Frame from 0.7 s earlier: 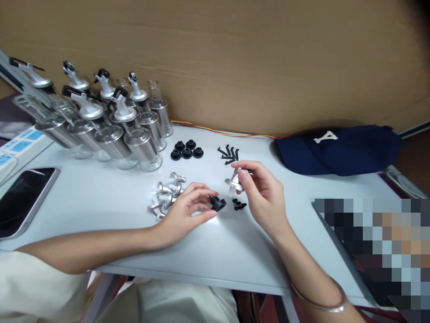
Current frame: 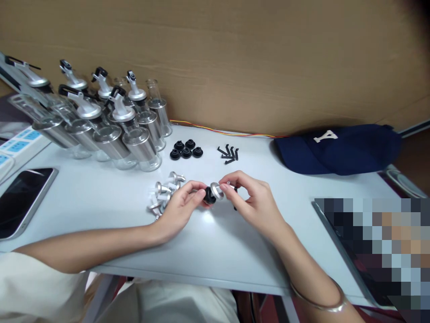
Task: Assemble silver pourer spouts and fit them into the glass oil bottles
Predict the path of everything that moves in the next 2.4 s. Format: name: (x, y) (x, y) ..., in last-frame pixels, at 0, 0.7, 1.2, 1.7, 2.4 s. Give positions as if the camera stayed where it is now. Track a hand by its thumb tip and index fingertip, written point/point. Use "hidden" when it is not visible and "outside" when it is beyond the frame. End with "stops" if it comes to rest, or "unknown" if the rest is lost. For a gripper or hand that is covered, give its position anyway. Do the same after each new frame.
silver pourer spout: (217, 190) (220, 197) (221, 207) (220, 211) (218, 213)
black rubber stopper: (209, 195) (212, 197) (213, 207) (212, 211) (211, 214)
left hand: (207, 191)/(206, 190) (213, 206)/(208, 194) (215, 218)/(209, 207) (215, 219)/(210, 211) (217, 222)/(213, 217)
right hand: (224, 185)/(223, 190) (222, 199)/(225, 198) (223, 212)/(230, 211) (220, 215)/(228, 213) (217, 217)/(227, 215)

